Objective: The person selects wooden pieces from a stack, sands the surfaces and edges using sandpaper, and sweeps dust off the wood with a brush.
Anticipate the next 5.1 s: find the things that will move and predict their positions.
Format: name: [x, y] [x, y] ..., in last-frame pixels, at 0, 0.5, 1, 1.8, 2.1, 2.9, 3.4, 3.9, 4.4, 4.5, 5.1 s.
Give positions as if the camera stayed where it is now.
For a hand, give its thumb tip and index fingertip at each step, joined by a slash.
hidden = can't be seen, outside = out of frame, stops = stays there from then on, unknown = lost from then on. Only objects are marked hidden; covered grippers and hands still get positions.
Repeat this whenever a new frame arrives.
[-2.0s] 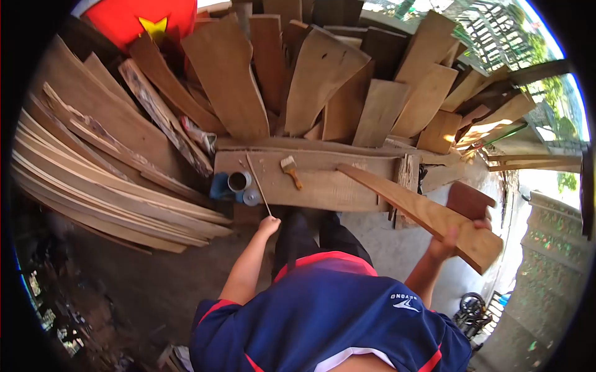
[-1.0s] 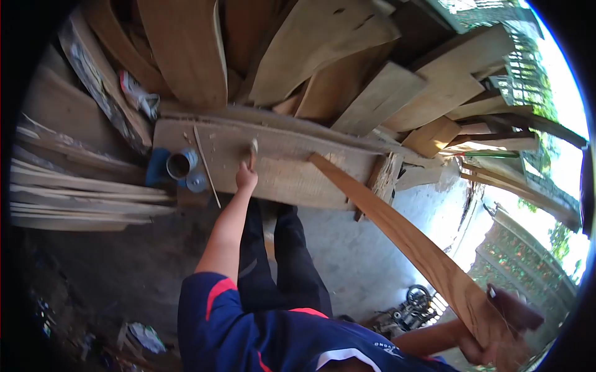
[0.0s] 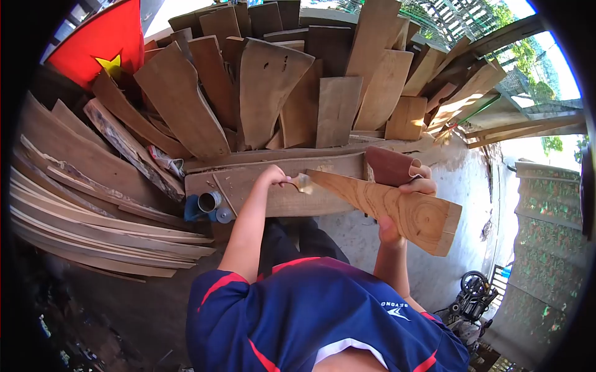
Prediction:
long light wooden plank: [391, 203] [393, 193] [407, 214] [410, 238] [406, 240] [416, 230] [417, 241] [412, 236] [399, 232] [396, 231] [389, 250]
reddish-brown sandpaper sheet: [390, 166] [422, 165] [443, 178] [457, 223] [450, 224] [449, 206] [439, 204] [345, 168] [343, 176] [343, 176] [352, 185]
wooden-handled paintbrush: [300, 182] [322, 160] [376, 156] [311, 176] [368, 194] [251, 185] [243, 220] [243, 220] [243, 220] [243, 220] hidden
left hand: [291, 179]/[285, 182] [303, 159]/[300, 161] [319, 147]/[330, 146] [307, 166]/[305, 163] [338, 172]/[340, 169] [281, 195]/[273, 194] [427, 209]/[435, 201] [341, 174]/[341, 170] [342, 175]/[336, 178] [341, 175]/[338, 180] [357, 185]/[350, 185]
right hand: [381, 219]/[405, 186] [421, 222]/[431, 171] [469, 246]/[434, 196] [440, 268]/[468, 236] [433, 263]/[459, 245] [434, 247]/[459, 225] [426, 260]/[447, 238] [432, 268]/[452, 245] [416, 267]/[437, 239] [414, 266]/[435, 239] [395, 288]/[417, 258]

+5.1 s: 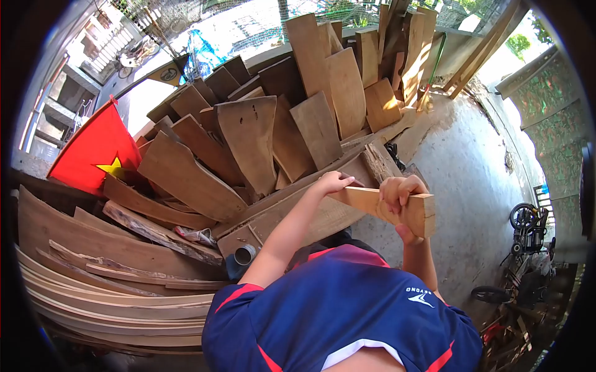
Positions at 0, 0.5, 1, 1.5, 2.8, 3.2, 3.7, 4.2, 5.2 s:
long light wooden plank: [374, 202] [380, 198] [383, 192] [394, 194] [405, 191] [403, 188] [392, 192] [389, 192] [406, 182]
reddish-brown sandpaper sheet: [352, 181] [354, 181] [349, 181] [362, 177] [381, 173] [352, 177] [338, 179] [351, 178] [370, 173]
left hand: [355, 179]/[351, 182] [344, 190]/[345, 181] [342, 186]/[344, 184] [353, 184]/[360, 181] [369, 180]/[380, 185] [343, 176]/[347, 187] [332, 174]/[345, 177] [345, 178]/[348, 186] [358, 177]/[358, 191]
right hand: [397, 230]/[405, 198] [402, 225]/[409, 196] [410, 213]/[415, 187] [420, 209]/[428, 184] [422, 194]/[434, 177] [424, 194]/[434, 175] [406, 207]/[414, 182] [407, 206]/[413, 180] [424, 190]/[430, 169]

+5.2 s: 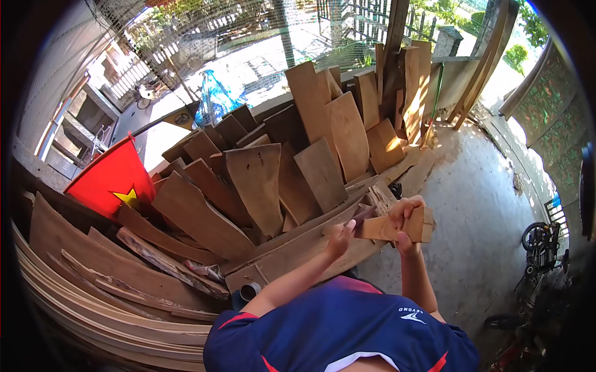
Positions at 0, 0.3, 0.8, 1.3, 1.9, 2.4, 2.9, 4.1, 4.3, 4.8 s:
long light wooden plank: [382, 227] [377, 229] [373, 224] [376, 224] [369, 219] [374, 204] [339, 218] [347, 223] [349, 225] [354, 220]
reddish-brown sandpaper sheet: [362, 217] [358, 216] [359, 215] [320, 238] [334, 224] [344, 218] [330, 156] [359, 155] [363, 149] [363, 140]
left hand: [351, 221]/[351, 235] [350, 220]/[355, 232] [348, 217]/[352, 228] [317, 232]/[322, 235] [323, 224]/[324, 221] [338, 230]/[331, 228] [342, 195]/[340, 169] [353, 177]/[368, 179] [363, 174]/[378, 177] [357, 159]/[374, 159]
right hand: [398, 234]/[407, 213] [392, 241]/[401, 218] [390, 233]/[401, 210] [394, 233]/[402, 209] [394, 221]/[399, 197] [356, 218]/[361, 197] [331, 169]/[333, 149] [338, 193]/[330, 170] [342, 191]/[334, 170] [344, 187]/[337, 169]

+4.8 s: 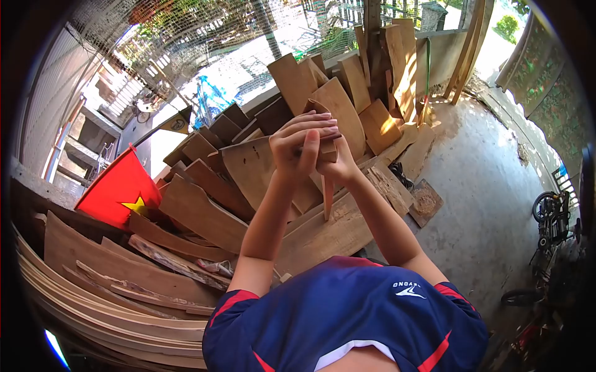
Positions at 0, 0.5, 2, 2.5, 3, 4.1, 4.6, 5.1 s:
long light wooden plank: [328, 191] [329, 195] [327, 208] hidden hidden [346, 207] stops
reddish-brown sandpaper sheet: [319, 112] [317, 121] [333, 166] [328, 172] [332, 189] [335, 209] [330, 205] [330, 206]
left hand: [315, 130]/[332, 128] [318, 142]/[332, 140] [350, 184]/[350, 147] [342, 184]/[345, 157] [341, 204]/[348, 181] [328, 201]/[341, 206] [327, 195]/[343, 203] [323, 200]/[338, 208]
right hand: [312, 159]/[306, 144] [316, 168]/[307, 139] [327, 173]/[314, 134] [322, 194]/[305, 159] [329, 210]/[305, 170] [362, 217]/[363, 187] [349, 218]/[340, 191] [347, 221]/[334, 194]

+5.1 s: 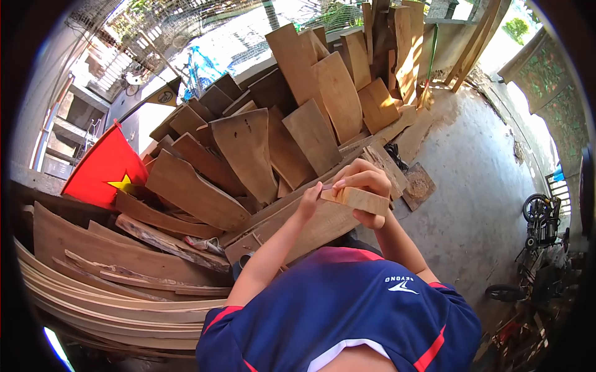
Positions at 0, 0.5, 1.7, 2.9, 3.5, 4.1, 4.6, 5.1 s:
long light wooden plank: [354, 198] [353, 182] [361, 182] [353, 159] [349, 168] [360, 183] [357, 177] [368, 179]
reddish-brown sandpaper sheet: [327, 188] [325, 183] [331, 180] [334, 165] [333, 168] [291, 232] [347, 173] [320, 202]
left hand: [320, 181]/[335, 190] [319, 178]/[332, 185] [328, 187]/[335, 177] [331, 176]/[339, 165] [331, 178]/[339, 166] [288, 228]/[293, 229] [344, 192]/[344, 164] [320, 203]/[321, 191]
right hand: [355, 214]/[342, 182] [357, 193]/[346, 162] [352, 186]/[363, 163] [353, 156]/[362, 132] [355, 171]/[358, 142] [398, 188]/[387, 143] [369, 175]/[384, 138] [401, 185]/[389, 141]

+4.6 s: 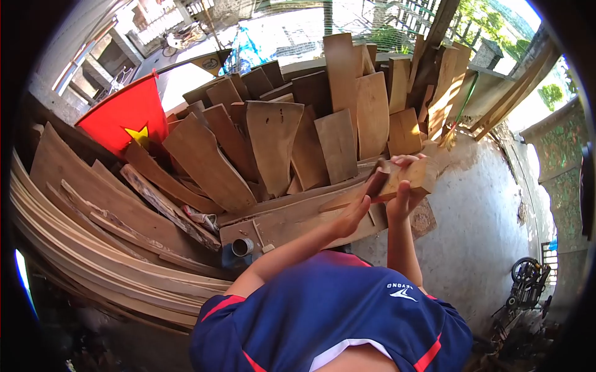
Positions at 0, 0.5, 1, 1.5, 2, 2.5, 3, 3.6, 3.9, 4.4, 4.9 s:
long light wooden plank: [391, 184] [398, 189] [406, 172] [401, 188] [397, 202] [397, 209] [390, 206] [407, 184] [399, 183] [388, 160] [401, 164]
reddish-brown sandpaper sheet: [376, 181] [335, 205] [378, 171] [364, 182] [359, 188] [348, 194] [368, 191] [370, 187] [361, 186] [346, 184] [357, 193]
left hand: [370, 197]/[374, 173] [335, 206]/[337, 196] [369, 198]/[378, 177] [359, 191]/[367, 177] [348, 193]/[357, 193] [341, 199]/[346, 199] [364, 203]/[370, 193] [358, 207]/[363, 185] [348, 227]/[346, 196] outside/[396, 307] [352, 228]/[391, 142]
right hand: [404, 183]/[421, 157] [427, 201]/[422, 162] [397, 179]/[418, 162] [418, 181]/[426, 173] [411, 201]/[420, 195] [409, 208]/[424, 208] [412, 205]/[427, 200] [393, 186]/[394, 166] [367, 184]/[377, 167] [364, 158]/[372, 140] [372, 160]/[379, 147]

